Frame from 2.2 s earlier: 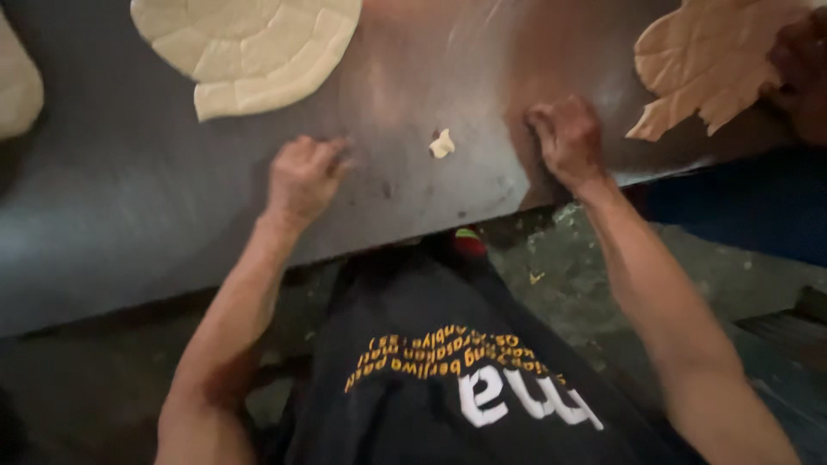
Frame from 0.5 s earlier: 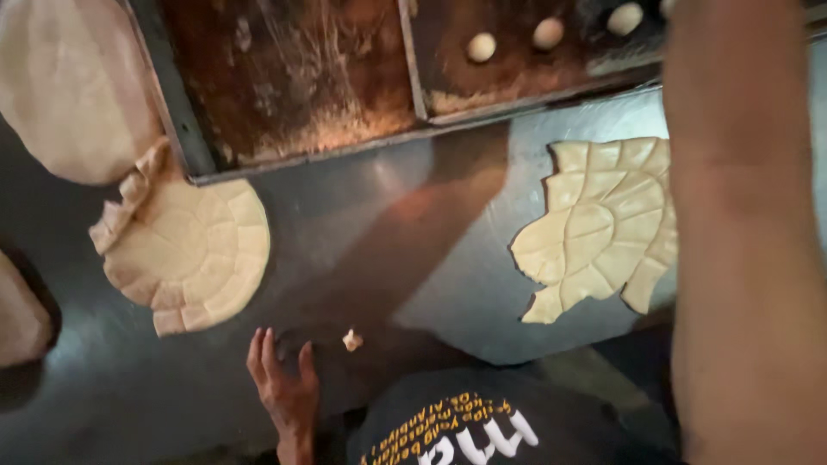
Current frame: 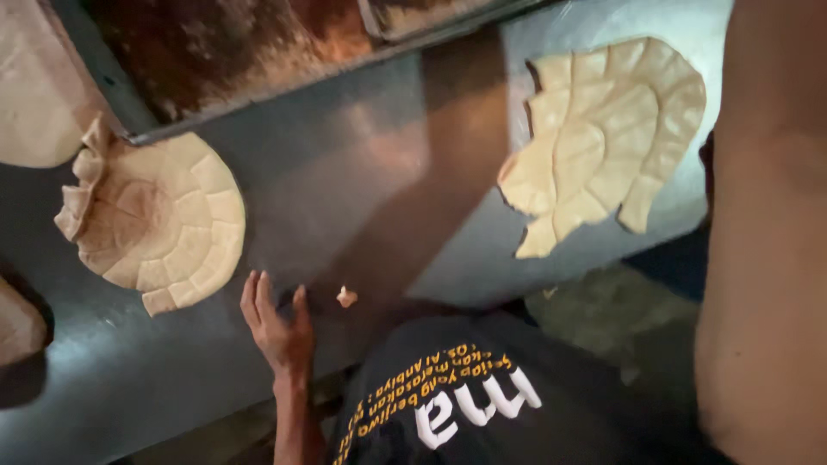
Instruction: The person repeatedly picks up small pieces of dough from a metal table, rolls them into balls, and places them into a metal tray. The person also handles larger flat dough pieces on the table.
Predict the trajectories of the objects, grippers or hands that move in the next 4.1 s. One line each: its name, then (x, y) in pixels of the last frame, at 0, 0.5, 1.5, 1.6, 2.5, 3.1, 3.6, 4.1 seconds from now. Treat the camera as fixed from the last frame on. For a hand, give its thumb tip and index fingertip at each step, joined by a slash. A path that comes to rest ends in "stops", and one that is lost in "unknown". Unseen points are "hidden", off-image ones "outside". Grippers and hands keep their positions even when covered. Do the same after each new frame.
small dough scrap: (346, 297) (346, 297) hidden hidden (331, 311) (324, 280) stops
left hand: (298, 288)/(263, 272) (289, 278)/(263, 263) (341, 276)/(348, 263) (326, 273)/(339, 261) (335, 300)/(317, 282) (357, 265)/(360, 235) (310, 324)/(314, 307) (275, 323)/(269, 308)

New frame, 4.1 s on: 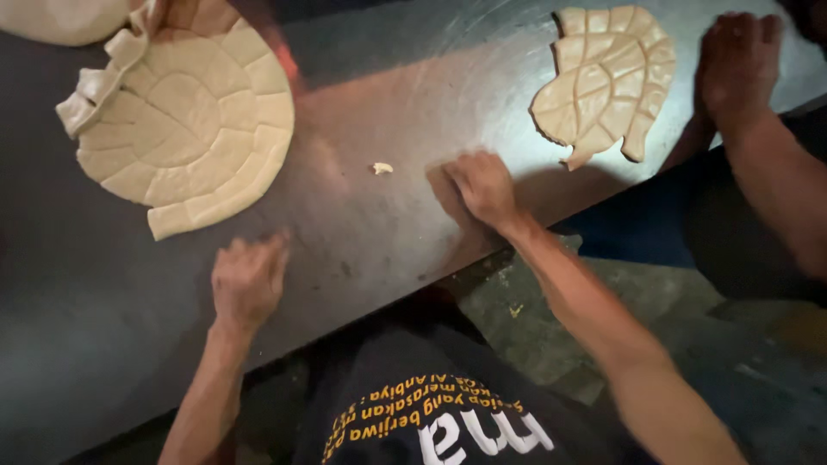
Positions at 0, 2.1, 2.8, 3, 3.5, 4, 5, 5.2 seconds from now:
small dough ball: hidden hidden hidden (542, 257) (415, 206) (413, 238) hidden hidden
left hand: (297, 253)/(295, 233) (351, 232)/(331, 201) (365, 220)/(350, 191) (387, 242)/(376, 214) (403, 194)/(407, 188) (388, 178)/(374, 167) (350, 239)/(347, 223) (301, 245)/(292, 225)

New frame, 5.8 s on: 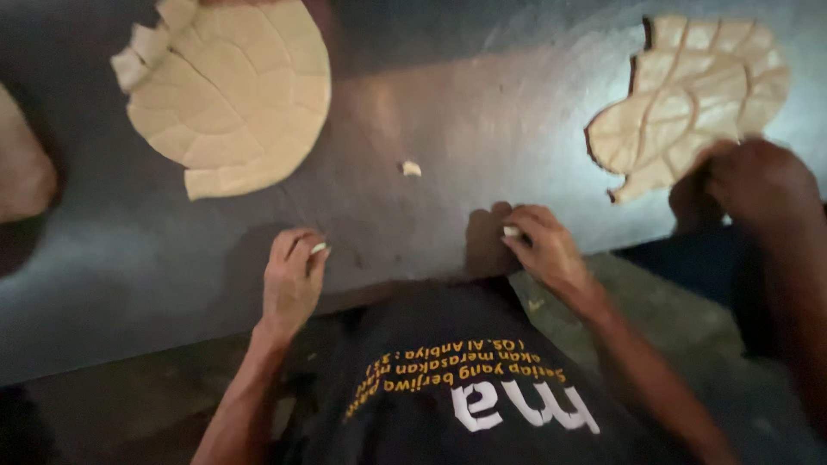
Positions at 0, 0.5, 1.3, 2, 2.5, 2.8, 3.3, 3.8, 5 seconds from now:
small dough ball: (513, 231) (503, 141) outside hidden hidden hidden hidden hidden hidden
small dough ball: (318, 248) (363, 161) outside stops
left hand: (331, 244)/(329, 234) outside (412, 29)/outside (383, 161)/(383, 148) (369, 137)/(380, 140) (379, 147)/(372, 148) (340, 187)/(335, 171) (284, 188)/(283, 174) (294, 227)/(288, 212)
right hand: (500, 227)/(500, 210) outside (570, 135)/(619, 98) (389, 183)/(381, 156) (382, 195)/(374, 174) (384, 193)/(381, 177) (405, 184)/(407, 174) (448, 179)/(456, 178) (433, 174)/(433, 169)

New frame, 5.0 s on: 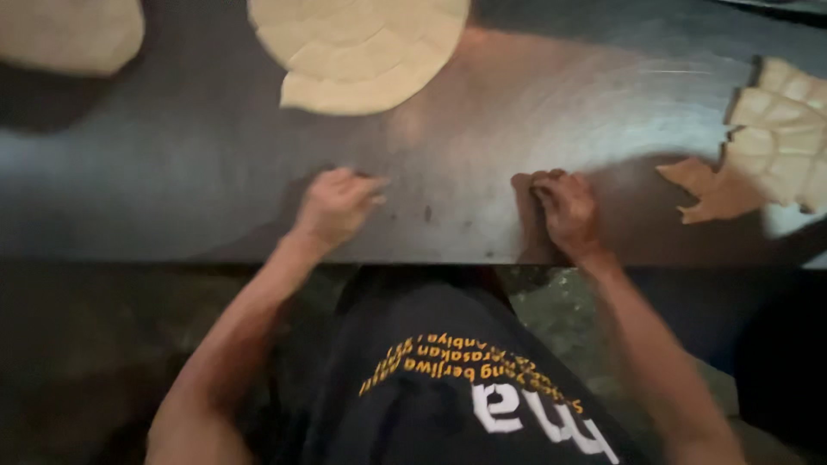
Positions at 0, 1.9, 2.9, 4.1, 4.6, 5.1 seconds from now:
left hand: (385, 192)/(388, 175) outside (541, 201)/(551, 185) (463, 168)/(475, 149) (484, 178)/(484, 169) (481, 219)/(492, 201)
right hand: (535, 176)/(537, 171) (662, 221)/(699, 196) (548, 227)/(564, 197) unknown

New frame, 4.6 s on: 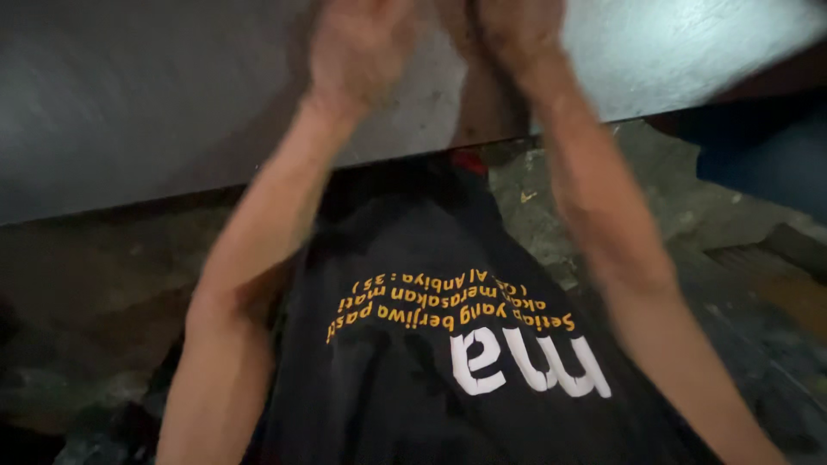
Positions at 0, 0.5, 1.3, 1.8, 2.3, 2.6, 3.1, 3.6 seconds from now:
torn dough strip: hidden hidden hidden hidden hidden hidden (115, 74) outside
left hand: (419, 29)/(417, 13) (428, 95)/(437, 65) (304, 116)/(300, 98) unknown
right hand: (481, 40)/(477, 32) (471, 27)/(466, 22) (499, 136)/(499, 117) outside unknown

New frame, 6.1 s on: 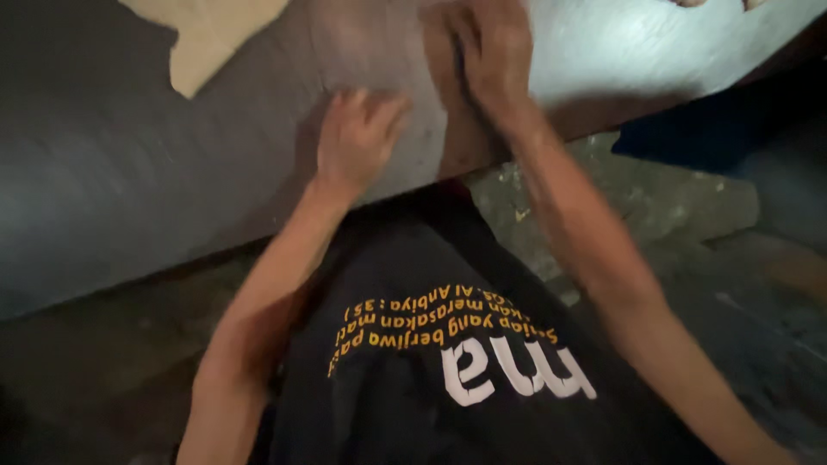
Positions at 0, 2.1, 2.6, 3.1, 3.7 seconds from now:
right hand: (464, 44)/(463, 38) (490, 32)/(490, 10) (510, 42)/(515, 18) (503, 43)/(510, 18) (406, 49)/(397, 27)

